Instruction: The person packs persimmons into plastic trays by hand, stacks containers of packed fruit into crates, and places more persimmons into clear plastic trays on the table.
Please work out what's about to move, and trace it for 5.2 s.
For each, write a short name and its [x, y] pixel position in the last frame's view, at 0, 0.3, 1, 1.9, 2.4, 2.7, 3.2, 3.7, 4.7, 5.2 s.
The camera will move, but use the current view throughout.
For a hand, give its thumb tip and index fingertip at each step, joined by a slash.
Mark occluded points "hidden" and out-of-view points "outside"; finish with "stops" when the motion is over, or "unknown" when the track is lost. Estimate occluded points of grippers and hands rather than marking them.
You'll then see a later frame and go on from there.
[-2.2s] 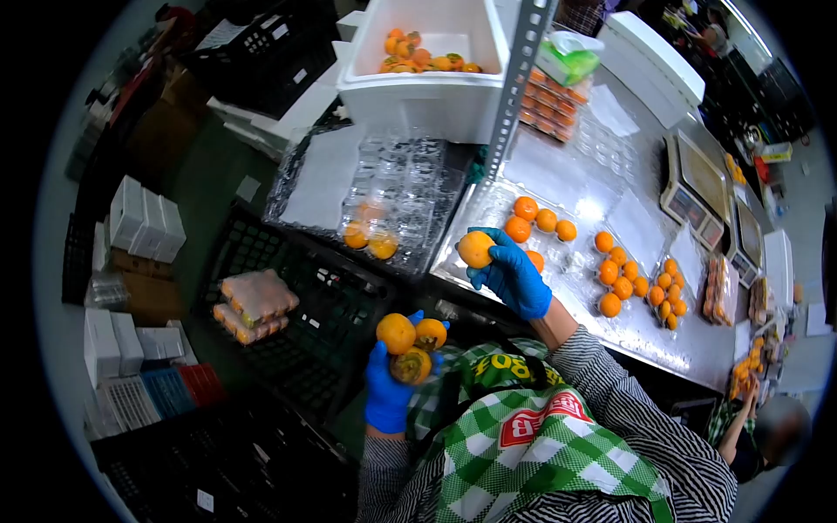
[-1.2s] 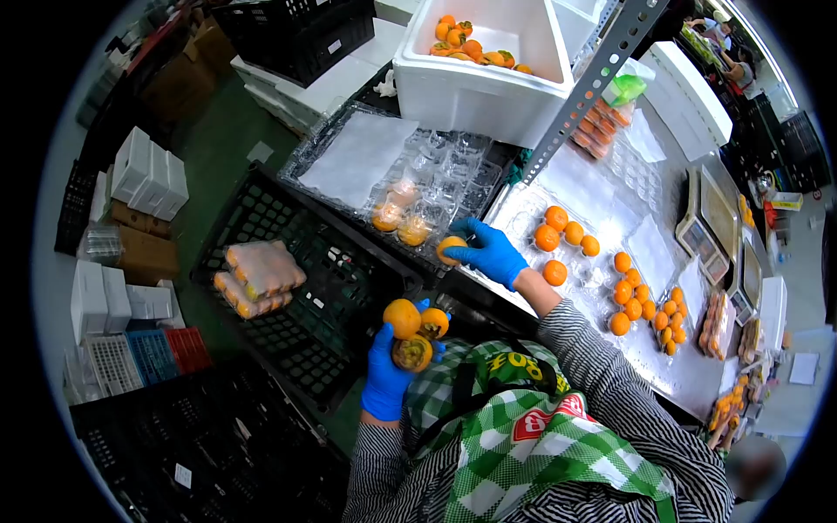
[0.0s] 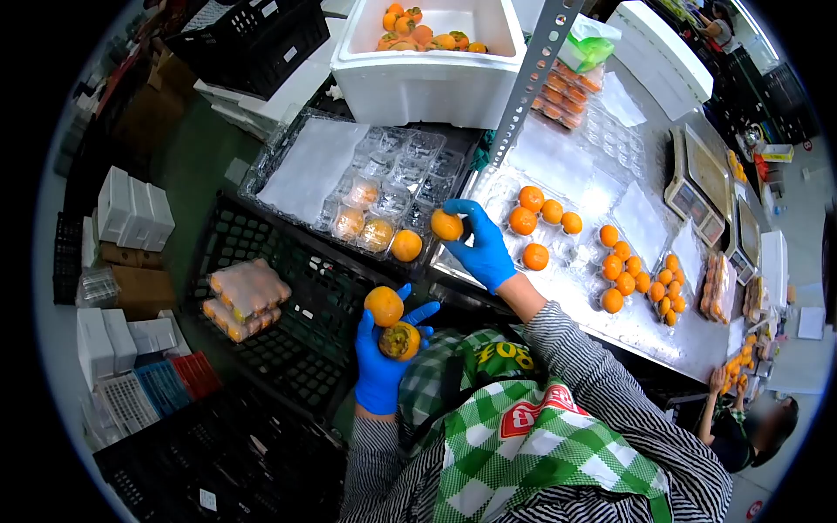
orange persimmon: [447, 224] [429, 220] [422, 216] stops
orange persimmon: [383, 306] [401, 311] [431, 290] [442, 219] [395, 202] stops
orange persimmon: [399, 341] [415, 345] [435, 331] [369, 269] [345, 264] [351, 266] [413, 252] [460, 229] [376, 166] [371, 168]
left hand: [360, 305]/[404, 286] [381, 312]/[421, 293] [418, 292]/[445, 292] [379, 252]/[364, 234] [363, 246]/[351, 232] [373, 248]/[364, 239] [361, 236]/[383, 227] [381, 238]/[389, 226] [319, 229]/[337, 215] [323, 225]/[341, 210]
right hand: [447, 241]/[449, 212] [432, 239]/[428, 207] [444, 310]/[430, 258] [436, 238]/[449, 201] [393, 220]/[402, 183] [403, 233]/[410, 200] [424, 260]/[412, 245] [483, 222]/[448, 221] [375, 166]/[385, 149] [370, 180]/[372, 152]

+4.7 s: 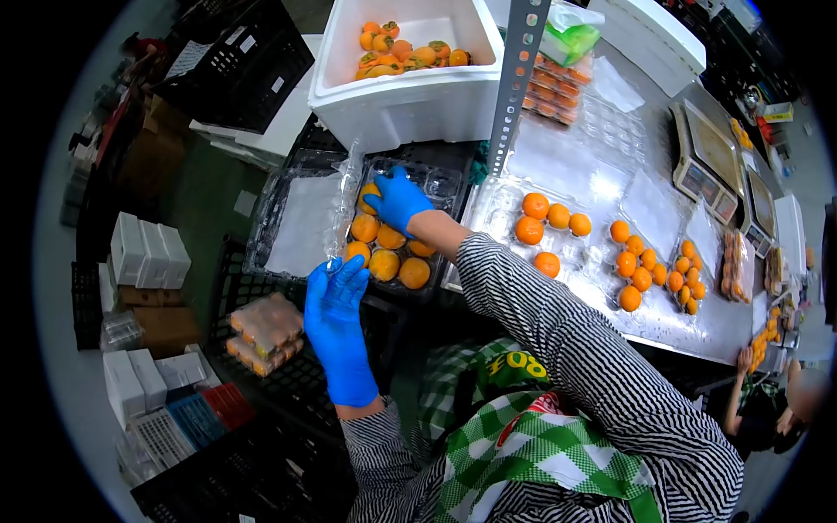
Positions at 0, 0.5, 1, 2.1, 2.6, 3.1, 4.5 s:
orange persimmon: [371, 197] [367, 200] [399, 195] [403, 201] stops
left hand: [318, 278]/[334, 260] [321, 272]/[338, 254] [322, 272]/[337, 255] [360, 262]/[376, 250] [351, 257]/[366, 246] [397, 263]/[399, 255] [584, 387]/[584, 367]
right hand: [370, 198]/[378, 178] [367, 212]/[366, 183] [393, 202]/[399, 169] [418, 207]/[419, 179] [412, 246]/[403, 232] [496, 269]/[491, 251] [600, 486]/[604, 481]

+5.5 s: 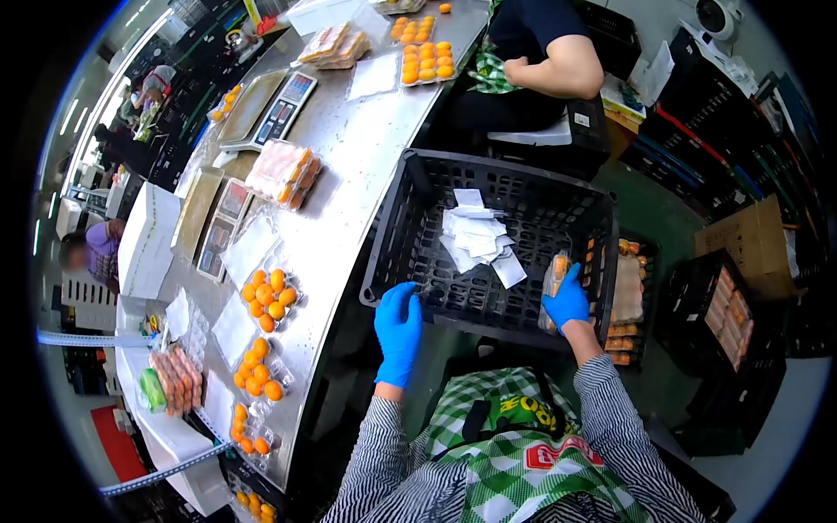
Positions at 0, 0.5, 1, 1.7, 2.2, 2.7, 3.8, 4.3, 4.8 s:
closed clear pack of fruit: [556, 288] [562, 282] [602, 294] [439, 256] [338, 238] [335, 241] [333, 247] stops
black crate with paper slips: [490, 246] [491, 253] [493, 266] [503, 306] [509, 293] [504, 294] [510, 308] [517, 321] [590, 390]
left hand: [415, 299]/[411, 286] [386, 264]/[372, 257] [397, 293]/[391, 290] [438, 388]/[431, 386] [438, 388]/[431, 391] [439, 388]/[434, 392] [436, 377]/[431, 366] [456, 414]/[454, 407] [519, 484]/[523, 472]
right hand: [544, 299]/[580, 263] [571, 293]/[587, 267] [613, 293]/[619, 283] [485, 230]/[471, 211] [343, 234]/[352, 220] [348, 246]/[356, 233] [546, 324]/[567, 297] [561, 390]/[557, 385] [589, 465]/[591, 457]

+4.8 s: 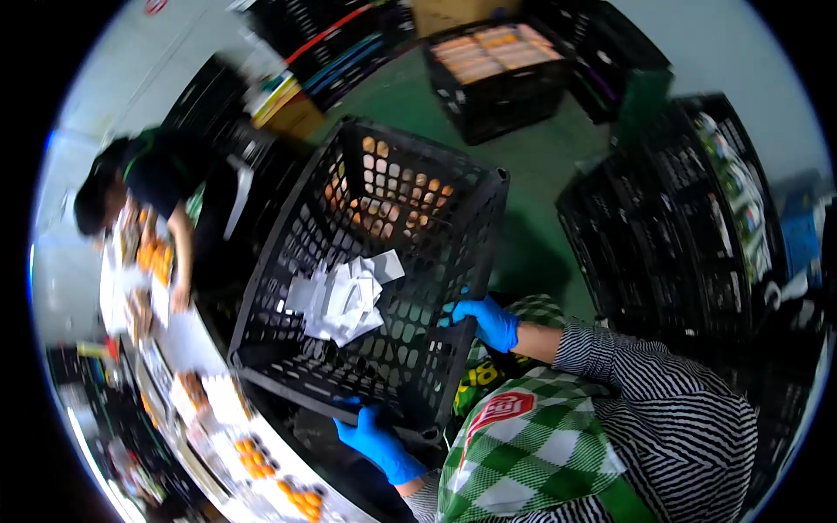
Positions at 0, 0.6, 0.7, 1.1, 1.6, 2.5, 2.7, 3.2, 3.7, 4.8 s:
black crate with paper slips: [370, 275] [545, 254] [553, 265] [587, 343] [636, 426] [665, 497] [664, 496] [663, 487] [696, 452] hidden
left hand: [371, 408]/[357, 398] [447, 328]/[441, 309] [454, 323]/[451, 308] [493, 330]/[495, 323] [557, 398]/[556, 395] [681, 399]/[678, 396] [683, 397]/[680, 391] [706, 433]/[704, 426] [683, 426]/[685, 418] [617, 417]/[602, 409]
right hand: [457, 312]/[452, 303] [549, 321]/[543, 327] [556, 329]/[549, 333] [573, 396]/[570, 393] [616, 453]/[611, 450] [648, 513]/[642, 514] [644, 515]/[642, 515] [658, 495]/[650, 498] [679, 453]/[677, 453] [667, 365]/[664, 366]

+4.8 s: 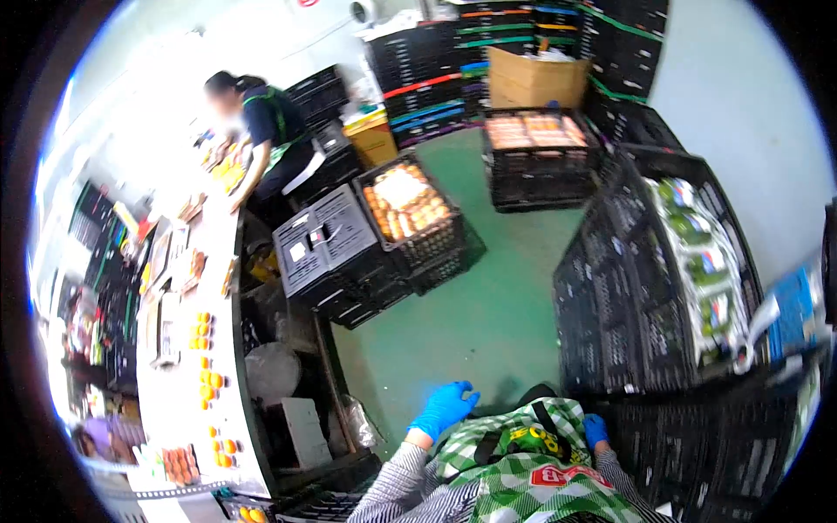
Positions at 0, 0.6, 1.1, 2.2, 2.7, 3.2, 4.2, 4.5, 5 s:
black crate of packed persimmons: [405, 203] [405, 203] [405, 203] [405, 203] [404, 202] [411, 209] [411, 208] [410, 188] [392, 154]
left hand: [479, 394]/[470, 387] [431, 274]/[427, 282] [392, 209]/[391, 218] [417, 181]/[421, 191] [409, 210]/[417, 220] [412, 219]/[420, 228] [414, 224]/[415, 219] [407, 211]/[410, 207] [361, 165]/[371, 162]
right hand: [584, 420]/[582, 422] [523, 259]/[525, 264] [463, 184]/[464, 187] [440, 160]/[441, 163] [410, 157]/[405, 154] [393, 164]/[392, 165] [383, 169]/[393, 169] [382, 146]/[391, 144] [385, 106]/[394, 106]

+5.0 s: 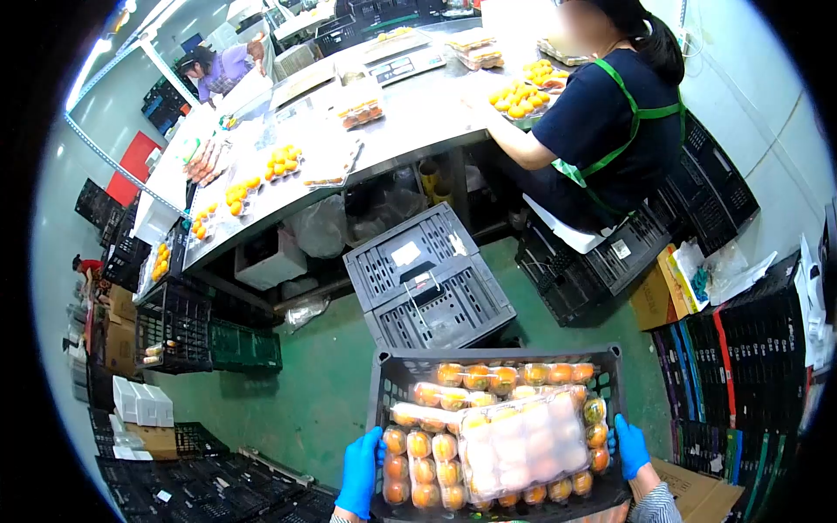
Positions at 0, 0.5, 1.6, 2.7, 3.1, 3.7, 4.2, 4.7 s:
black crate of packed persimmons: [497, 434] [445, 385] [401, 268] [398, 266] [402, 259] [403, 272] [411, 276] [417, 280]
left hand: [375, 432]/[385, 445] [300, 368]/[311, 383] [299, 286]/[308, 300] [295, 293]/[305, 302] [293, 292]/[304, 302] [299, 295]/[303, 301] [303, 266]/[299, 261] [306, 268]/[302, 258]
right hand: [618, 416]/[612, 435] [578, 355]/[571, 380] [478, 189]/[490, 200] [454, 276]/[453, 252] [465, 274]/[464, 254] [459, 274]/[460, 253] [481, 281]/[513, 272] [491, 288]/[494, 291]

